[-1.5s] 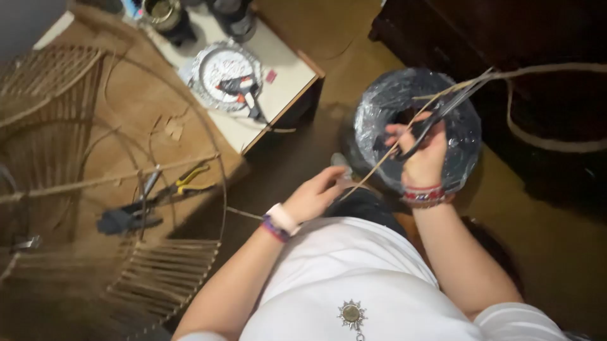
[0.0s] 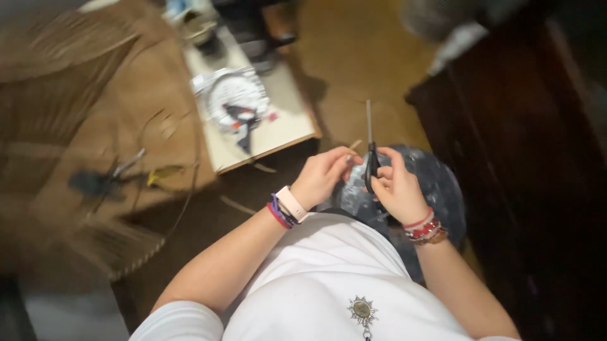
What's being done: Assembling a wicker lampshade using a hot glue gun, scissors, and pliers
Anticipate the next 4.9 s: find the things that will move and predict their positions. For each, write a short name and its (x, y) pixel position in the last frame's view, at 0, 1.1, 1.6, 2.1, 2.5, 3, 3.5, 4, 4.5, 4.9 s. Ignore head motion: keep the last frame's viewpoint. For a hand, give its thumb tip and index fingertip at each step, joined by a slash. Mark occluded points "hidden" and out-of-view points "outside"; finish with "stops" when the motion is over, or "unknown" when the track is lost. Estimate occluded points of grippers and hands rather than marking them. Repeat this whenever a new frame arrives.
black-handled scissors: (371, 156) (89, 166) stops
yellow and black pliers: (156, 177) (169, 183) (181, 179) (95, 197) (115, 192) (81, 203) (70, 207) (66, 172) (76, 149) (1, 153)
long tan wicker strand: (353, 147) (67, 241) (35, 244) (15, 246) (22, 245) outside outside outside outside outside
left hand: (349, 158)/(358, 163) (73, 248)/(83, 237) (38, 253)/(53, 237) (16, 259)/(37, 250) (20, 249)/(40, 242) outside/(5, 254) outside outside outside outside
right hand: (372, 182)/(378, 151) (193, 181)/(180, 169) (193, 195)/(210, 176) (129, 187)/(87, 192) (133, 179)/(115, 181) (103, 200)/(83, 191) (94, 203)/(75, 196) (97, 175)/(69, 164) (102, 160)/(92, 150) (29, 138)/outside

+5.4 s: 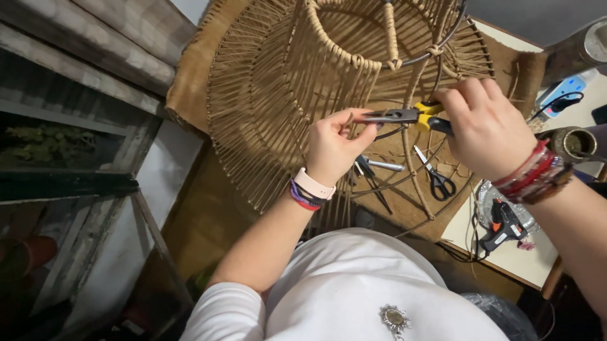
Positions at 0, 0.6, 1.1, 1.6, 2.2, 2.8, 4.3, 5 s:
yellow and black pliers: (422, 116) (419, 114) (417, 114) (427, 105) (446, 165) (439, 160) stops
black hot glue gun: (504, 225) (504, 225) (504, 225) (504, 225) (504, 225) hidden (505, 223) (513, 218)
long tan wicker strand: (363, 118) (368, 113) (369, 115) (373, 121) (391, 166) (354, 97) (464, 182) (484, 191)
left hand: (374, 126)/(373, 117) (372, 126)/(371, 122) (369, 128)/(370, 125) (375, 129)/(377, 123) (403, 192)/(425, 183) (344, 98)/(349, 97) (509, 218)/(513, 224) (521, 225)/(521, 212)
right hand: (464, 117)/(441, 95) (451, 112)/(448, 104) (449, 115)/(441, 102) (460, 107)/(444, 96) (435, 181)/(453, 179) (452, 150)/(455, 140) (499, 240)/(513, 246) (512, 237)/(523, 226)

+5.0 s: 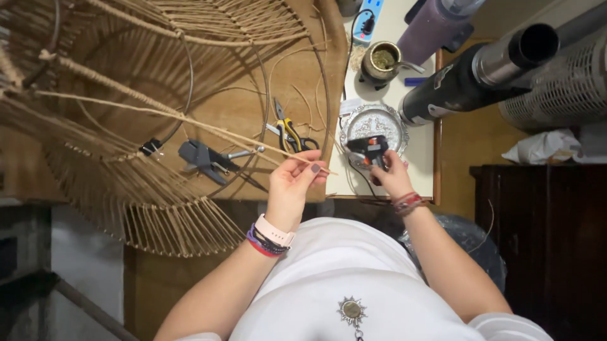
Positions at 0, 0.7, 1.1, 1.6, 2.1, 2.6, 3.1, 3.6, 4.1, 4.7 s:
black hot glue gun: (370, 149) (352, 167) (400, 164) (391, 189) (387, 184) (388, 185) (383, 177) (383, 141) (372, 145) (372, 145)
long tan wicker strand: (270, 149) (282, 153) (259, 154) (263, 157) (262, 157) (263, 154) (262, 149) (246, 144) (188, 154) (148, 124)
left hand: (316, 164)/(316, 151) (338, 180)/(343, 170) (305, 183)/(302, 164) (309, 180)/(307, 169) (308, 180)/(306, 170) (309, 176)/(308, 169) (309, 171)/(307, 157) (277, 158)/(263, 146) (212, 181)/(194, 163) (108, 130)/(112, 126)
right hand: (371, 168)/(380, 153) (347, 188)/(349, 167) (394, 192)/(392, 163) (400, 204)/(394, 191) (398, 199)/(400, 188) (400, 200)/(404, 188) (395, 187)/(396, 175) (381, 141)/(374, 148) (244, 166)/(234, 162) (184, 150)/(185, 150)

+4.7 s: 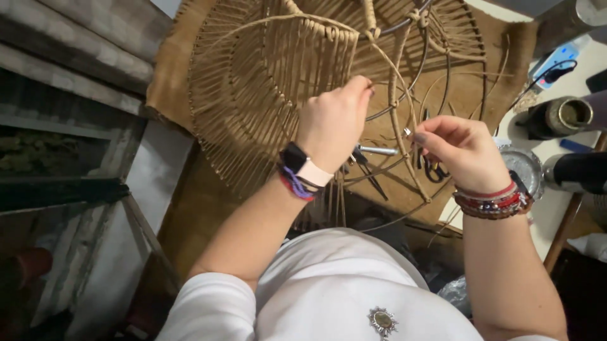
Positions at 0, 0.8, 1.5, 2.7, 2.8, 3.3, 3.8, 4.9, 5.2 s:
yellow and black pliers: (427, 152) (427, 152) (427, 152) (427, 152) (427, 152) (427, 152) (427, 152) (427, 152) (427, 138)
long tan wicker strand: (405, 99) (377, 93) (355, 117) (346, 124) (344, 126) (341, 131) (341, 128) (341, 120) (345, 119)
left hand: (373, 92)/(370, 88) (343, 132)/(345, 129) (349, 144)/(348, 128) (345, 142)/(344, 133) (344, 143)/(342, 135) (341, 143)/(339, 132) (341, 138)/(340, 132) (338, 137)/(336, 135) (343, 135)/(341, 137)
right hand: (417, 136)/(415, 136) (380, 107)/(381, 105) (365, 88)/(368, 90) (354, 112)/(345, 103) (349, 117)/(339, 108) (348, 128)/(349, 105) (345, 124)/(349, 103) (424, 137)/(418, 133) (421, 155)/(442, 148)

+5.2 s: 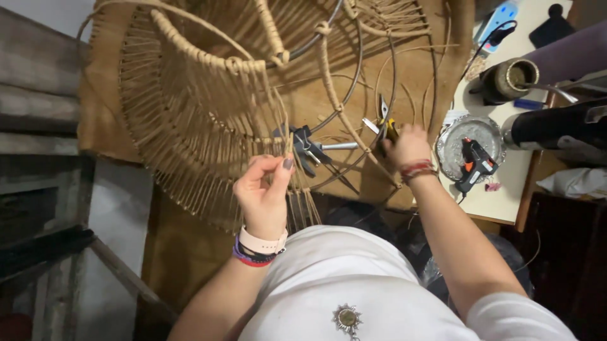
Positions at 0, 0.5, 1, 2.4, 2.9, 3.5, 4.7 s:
yellow and black pliers: (387, 125) (412, 125) (358, 150) (334, 148) (340, 150) stops
long tan wicker strand: (289, 142) (287, 141) (287, 143) (290, 144) (296, 144) (302, 146) (302, 141)
left hand: (291, 160)/(289, 162) (291, 159)/(289, 161) (287, 162)/(283, 163) (286, 163)/(287, 169) (288, 170)/(294, 170) (296, 167)/(301, 170) (302, 166)/(296, 161)
right hand: (384, 143)/(404, 133) (417, 137)/(422, 133) (374, 167)/(360, 145) (357, 154)/(347, 140) (361, 159)/(347, 143) (363, 158)/(360, 146) (362, 159)/(355, 142)

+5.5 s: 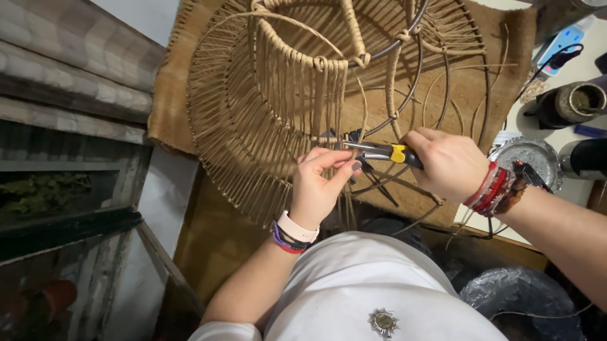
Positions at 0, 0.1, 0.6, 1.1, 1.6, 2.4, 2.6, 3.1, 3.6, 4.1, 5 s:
yellow and black pliers: (396, 153) (393, 156) (398, 165) (441, 143) (433, 130) stops
dark gray stapler: (332, 139) (332, 139) (332, 139) (332, 139) (338, 141) (431, 176) (397, 153) (380, 158) (376, 154) (374, 154) (394, 174)
long tan wicker strand: (361, 137) (360, 139) (370, 144) (360, 133) (356, 135) (350, 145) (343, 148) (341, 146) (338, 142) (339, 138) (361, 138)
left hand: (358, 165)/(352, 156) (360, 165)/(356, 159) (370, 166)/(363, 166) (370, 160)/(373, 164) (356, 156)/(361, 157) (337, 162)/(346, 164) (336, 158)/(339, 163) (333, 152)/(337, 158) (331, 146)/(335, 154) (330, 149)/(335, 156) (361, 158)/(364, 151)
right hand: (416, 166)/(415, 152) (416, 165)/(413, 151) (417, 176)/(418, 161) (435, 159)/(456, 151) (349, 160)/(351, 157) (439, 203)/(428, 189) (398, 179)/(396, 147) (388, 176)/(380, 145) (385, 171)/(381, 143) (382, 172)/(379, 138) (391, 195)/(412, 175)

